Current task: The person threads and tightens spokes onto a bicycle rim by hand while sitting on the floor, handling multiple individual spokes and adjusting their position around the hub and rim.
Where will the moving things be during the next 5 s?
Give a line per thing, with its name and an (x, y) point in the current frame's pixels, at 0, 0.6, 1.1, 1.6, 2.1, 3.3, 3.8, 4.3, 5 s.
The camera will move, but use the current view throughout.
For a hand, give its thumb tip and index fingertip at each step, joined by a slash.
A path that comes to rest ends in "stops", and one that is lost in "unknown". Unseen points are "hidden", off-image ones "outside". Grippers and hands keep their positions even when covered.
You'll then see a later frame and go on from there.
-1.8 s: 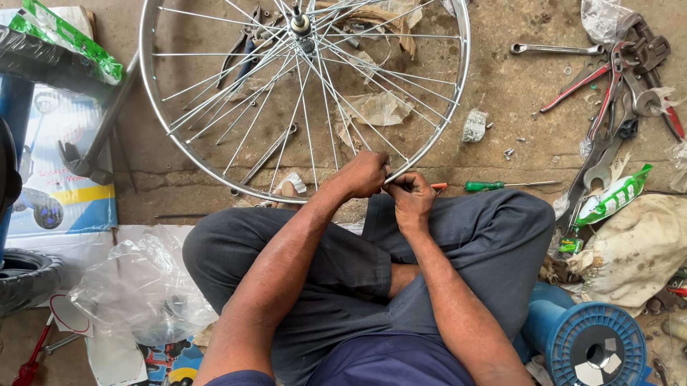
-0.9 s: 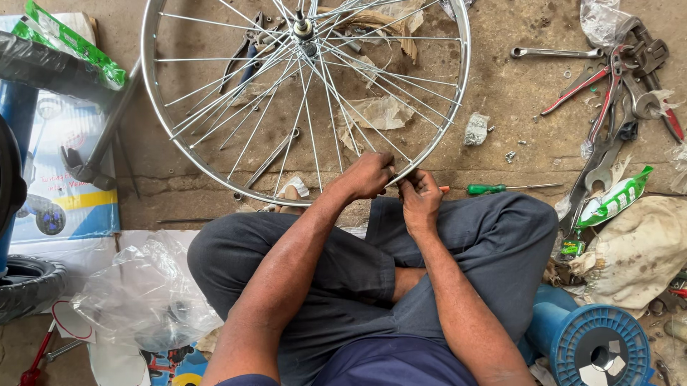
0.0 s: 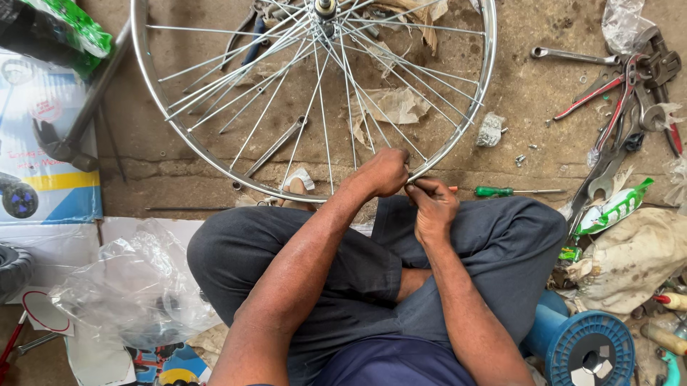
silver spoked bicycle wheel: (320, 27) (319, 28) (322, 26) (322, 26) (328, 22) (336, 21) (341, 20) (344, 19) (352, 23)
left hand: (404, 168)/(401, 171) (405, 168)/(400, 171) (405, 165)/(402, 170) (407, 164)/(404, 168) (407, 169)/(399, 169) (405, 163)/(391, 168) (397, 153)/(391, 160) (398, 160)/(389, 166) (373, 175)/(362, 176)
right hand: (410, 187)/(414, 182) (412, 179)/(420, 177) (410, 180)/(414, 182) (410, 182)/(410, 182) (408, 183)/(408, 181) (408, 180)/(405, 179) (410, 181)/(407, 179) (409, 180)/(406, 179) (380, 197)/(376, 190)

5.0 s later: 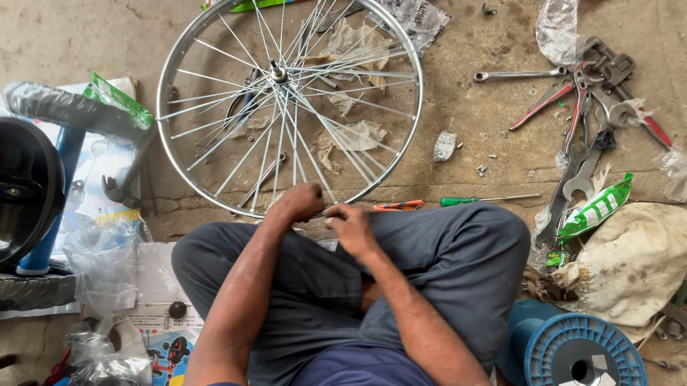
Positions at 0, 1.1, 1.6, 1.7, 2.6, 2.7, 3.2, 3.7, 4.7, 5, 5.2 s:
silver spoked bicycle wheel: (288, 85) (284, 95) (280, 91) (275, 92) (277, 96) (279, 96) (278, 95) (270, 98) (280, 95) stops
left hand: (323, 203)/(317, 206) (284, 178)/(274, 176) (305, 113)/(306, 116) (303, 112)/(302, 118) (285, 121)/(289, 119) (284, 119)/(285, 117) (286, 114)/(289, 117) (289, 118)/(287, 119) (285, 120)/(289, 122) (287, 121)/(290, 122) (288, 121)/(296, 123)
right hand: (329, 221)/(325, 216) (333, 205)/(332, 199) (348, 127)/(349, 109) (330, 105)/(319, 91) (324, 127)/(317, 132) (327, 111)/(324, 112) (304, 92)/(307, 93) (317, 105)/(324, 94) (312, 58)/(312, 70) (297, 68)/(299, 74) (307, 60)/(307, 66)

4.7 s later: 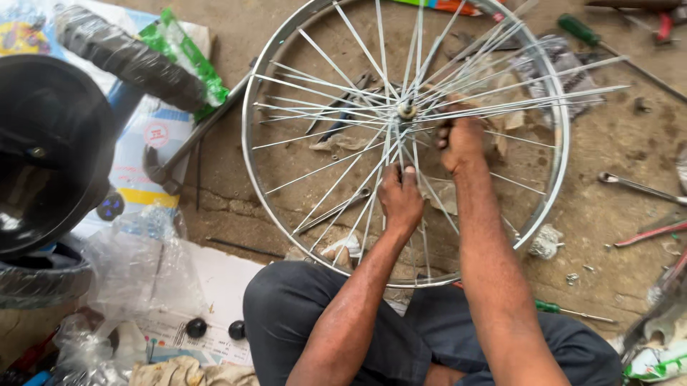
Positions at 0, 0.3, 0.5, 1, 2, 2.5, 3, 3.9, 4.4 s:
silver spoked bicycle wheel: (405, 131) (409, 130) (406, 129) (406, 125) (432, 127) (409, 128) (403, 126) (402, 120) (403, 120)
left hand: (409, 167)/(408, 167) (410, 169)/(410, 168) (410, 168)/(414, 170) (428, 167)/(422, 165) (431, 250)/(423, 241) (441, 244)/(435, 239) (441, 247)/(434, 240) (438, 266)/(422, 261) (442, 264)/(432, 259)
right hand: (454, 100)/(448, 113) (433, 106)/(434, 115) (447, 101)/(445, 108) (538, 213)/(532, 221) (454, 269)/(453, 264) (434, 271)/(436, 264) (430, 266)/(439, 271) (429, 275)/(436, 274) (452, 276)/(455, 274)

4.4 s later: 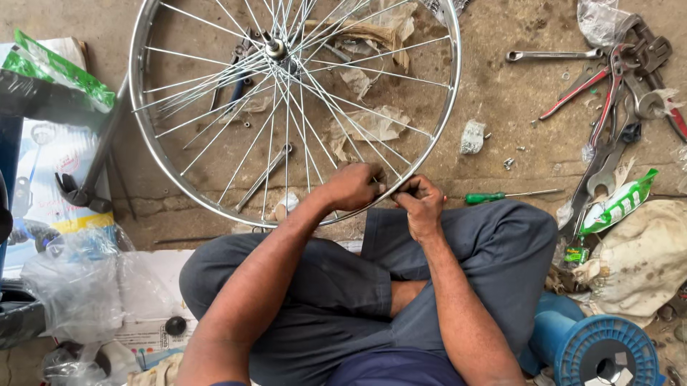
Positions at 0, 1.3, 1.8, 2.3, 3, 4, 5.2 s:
silver spoked bicycle wheel: (291, 64) (293, 64) (291, 64) (289, 62) (286, 66) (279, 69) (276, 71)
left hand: (384, 186)/(376, 186) (386, 177)/(377, 182) (383, 179)/(377, 181) (349, 187)/(342, 191) (356, 191)/(355, 193) (384, 177)/(383, 179) (379, 176)/(376, 184)
right hand: (398, 194)/(400, 192) (400, 191)/(401, 189) (399, 194)/(398, 191) (413, 182)/(411, 174) (409, 174)/(413, 161) (409, 190)/(409, 183) (387, 189)/(394, 186)

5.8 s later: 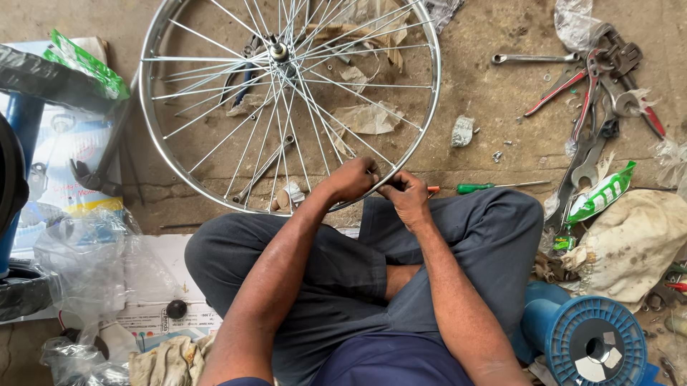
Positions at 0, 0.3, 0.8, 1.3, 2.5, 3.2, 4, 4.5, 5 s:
left hand: (378, 173)/(374, 175) (379, 171)/(375, 171) (381, 169)/(371, 176) (377, 171)/(369, 178) (353, 190)/(344, 198) (320, 97)/(310, 106) (305, 103)/(308, 114) (331, 103)/(319, 118) (353, 173)/(339, 174)
right hand: (380, 184)/(383, 183) (391, 182)/(390, 177) (393, 183)/(390, 177) (393, 184)/(390, 180) (383, 199)/(381, 196) (366, 152)/(366, 142) (318, 54)/(322, 58) (363, 182)/(367, 178) (512, 156)/(519, 142)

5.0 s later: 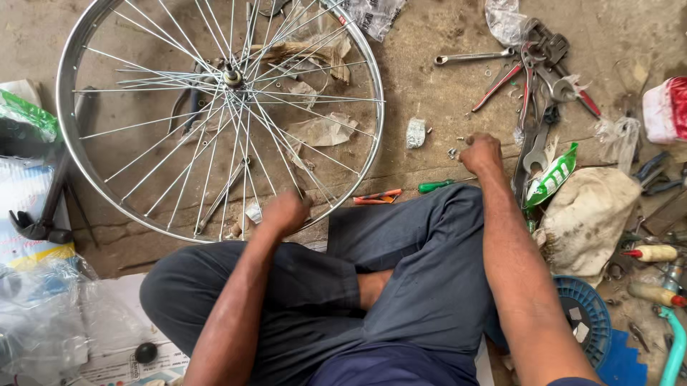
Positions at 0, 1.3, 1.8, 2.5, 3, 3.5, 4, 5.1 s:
silver spoked bicycle wheel: (225, 91) (218, 103) (218, 102) (221, 101) (218, 98) (216, 98) (212, 101) (225, 96)
small metal spoke nipples: (453, 153) hidden hidden hidden hidden (419, 162) hidden hidden
left hand: (312, 197)/(299, 200) (322, 186)/(312, 192) (325, 187)/(313, 191) (323, 184)/(319, 195) (322, 180)/(320, 191) (319, 176)/(319, 193) (320, 185)/(313, 197) (316, 186)/(308, 169)
right hand: (462, 155)/(467, 141) (411, 165)/(411, 131) (418, 155)/(413, 141) (431, 147)/(434, 140) (428, 152)/(432, 146) (419, 148)/(424, 144) (333, 211)/(336, 205) (336, 204)/(343, 201)

